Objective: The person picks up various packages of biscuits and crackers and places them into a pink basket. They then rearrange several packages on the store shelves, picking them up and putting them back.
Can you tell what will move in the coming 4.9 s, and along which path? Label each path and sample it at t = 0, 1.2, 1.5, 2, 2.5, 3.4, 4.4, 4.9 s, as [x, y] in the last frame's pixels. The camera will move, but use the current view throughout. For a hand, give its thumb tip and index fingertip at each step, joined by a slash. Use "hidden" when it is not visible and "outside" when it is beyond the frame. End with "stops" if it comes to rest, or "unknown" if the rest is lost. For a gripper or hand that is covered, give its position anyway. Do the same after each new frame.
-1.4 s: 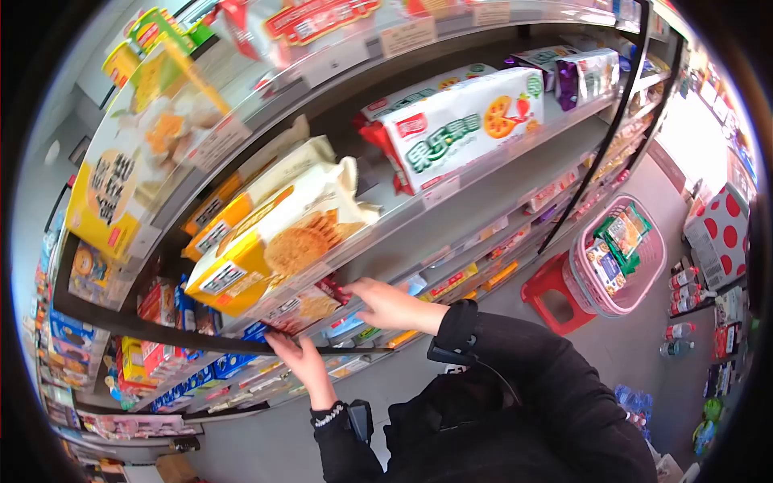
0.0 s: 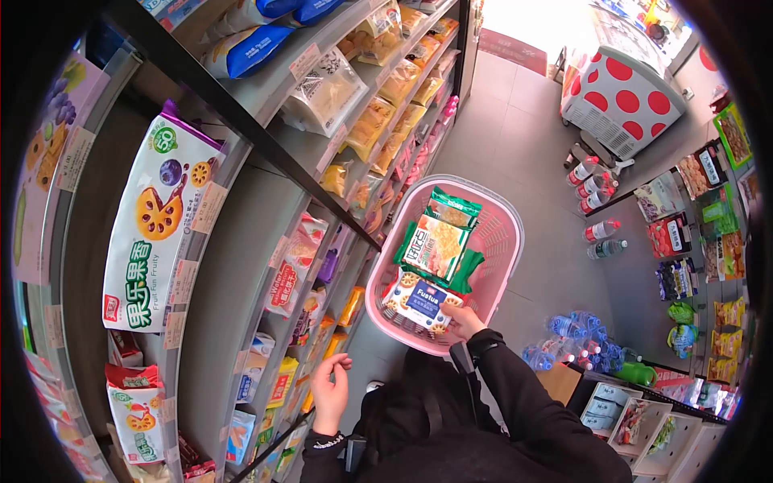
white and blue Fustua biscuit pack: [423, 302] [353, 373] [279, 445] [239, 440] [212, 355] [324, 343] [423, 299] [417, 299]
left hand: [339, 364]/[345, 356] [312, 408]/[312, 385] [281, 450]/[277, 425] [239, 441]/[245, 430] [206, 370]/[221, 358] [289, 353]/[292, 339] [383, 322]/[378, 311] [367, 331]/[366, 320]
right hand: [443, 305]/[439, 302] [397, 371]/[387, 333] [316, 425]/[302, 398] [259, 420]/[257, 389] [259, 343]/[243, 304] [360, 325]/[354, 302] [450, 308]/[449, 303] [436, 248]/[445, 216]

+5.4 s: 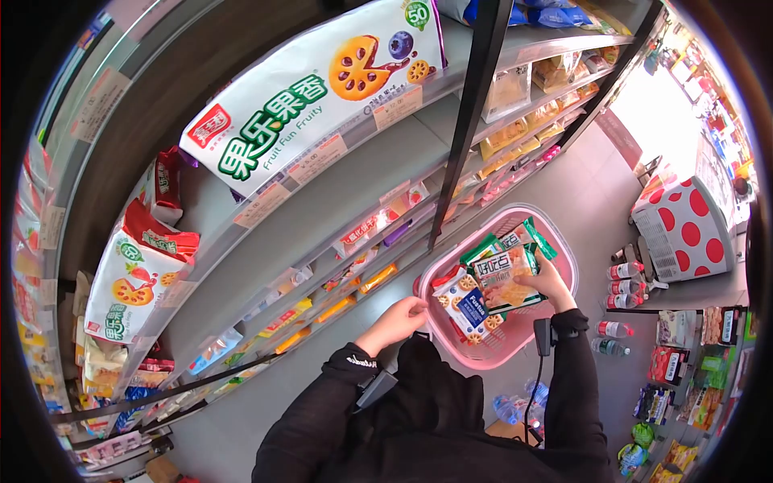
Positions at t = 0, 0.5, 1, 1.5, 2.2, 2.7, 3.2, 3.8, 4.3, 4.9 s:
green-edged Haochidian cracker pack: [505, 279] [352, 333] [214, 380] [180, 357] [180, 337] [171, 335] [173, 325] stops
left hand: [427, 314]/[425, 305] [326, 352]/[335, 334] [201, 399]/[211, 386] [163, 375]/[162, 355] [171, 358]/[165, 344] [172, 353]/[163, 337] [175, 368]/[165, 354] [338, 348]/[342, 333] [353, 355]/[353, 340] [356, 351]/[358, 336]
right hand: [517, 280]/[527, 256] [391, 350]/[389, 312] [226, 390]/[227, 362] [179, 355]/[192, 328] [193, 344]/[183, 313] [184, 334]/[170, 315] [217, 360]/[202, 345] [531, 268]/[538, 255] [533, 254]/[545, 233] [544, 264]/[556, 242]

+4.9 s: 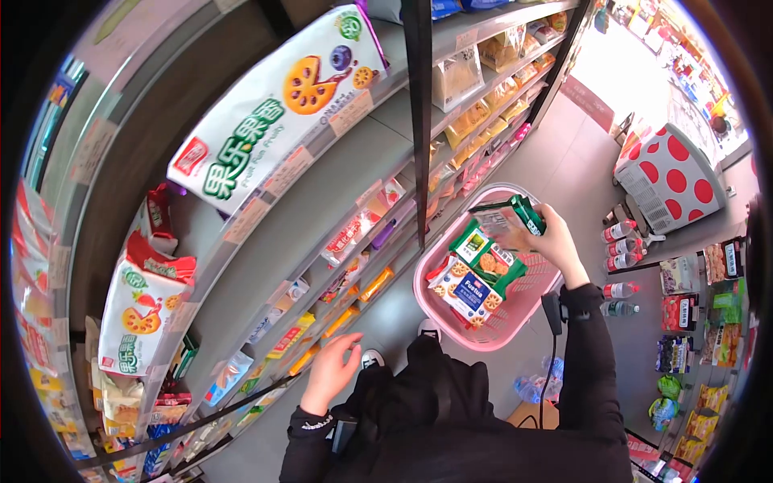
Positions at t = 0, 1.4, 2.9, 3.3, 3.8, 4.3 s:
green-edged Haochidian cracker pack: [507, 221] [180, 376] [180, 351] stops
green-edged Haochidian cracker pack: hidden [507, 232] [507, 232] [507, 230] [518, 225] [493, 247]
left hand: [359, 349]/[358, 335] [174, 395]/[176, 386] [343, 336]/[344, 321] [369, 334]/[372, 325] [379, 326]/[383, 317] [403, 318]/[406, 301]
right hand: [525, 234]/[534, 211] [184, 367]/[181, 337] [516, 255]/[522, 248] [518, 244]/[520, 229] [518, 233]/[527, 228] [522, 258]/[516, 244]

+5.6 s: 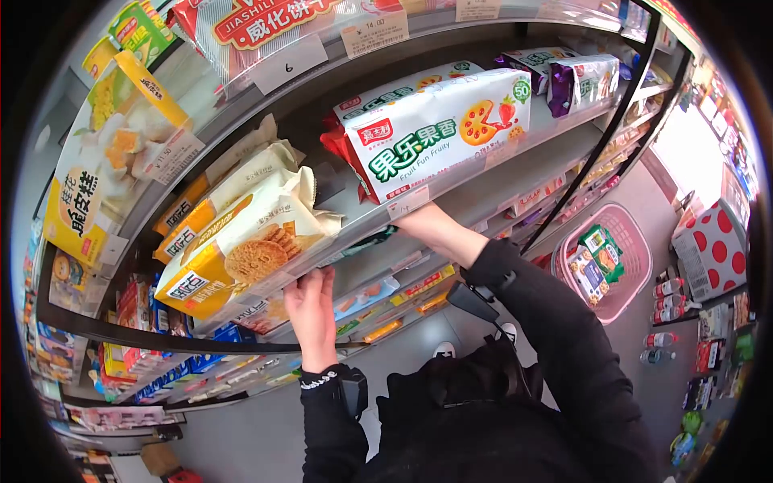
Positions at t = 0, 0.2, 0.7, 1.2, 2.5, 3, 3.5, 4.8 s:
green-edged Haochidian cracker pack: [359, 245] [348, 249] [352, 246] [344, 250] [345, 243] [345, 243] [345, 243] hidden
green-edged Haochidian cracker pack: hidden hidden [612, 242] [612, 242] [612, 242] [612, 242] [601, 251] [575, 214]
left hand: [320, 274]/[306, 257] [316, 271]/[299, 256] [333, 271]/[296, 250] [336, 284]/[296, 266] [467, 276]/[470, 265] [569, 246]/[568, 241] [566, 256]/[564, 252] [564, 234]/[556, 213]
right hand: [379, 212]/[377, 201] [359, 214]/[356, 204] [363, 248]/[357, 205] [355, 240]/[352, 204] [568, 241]/[562, 233] [630, 249]/[626, 249] [613, 254]/[613, 260] [619, 210]/[616, 214]

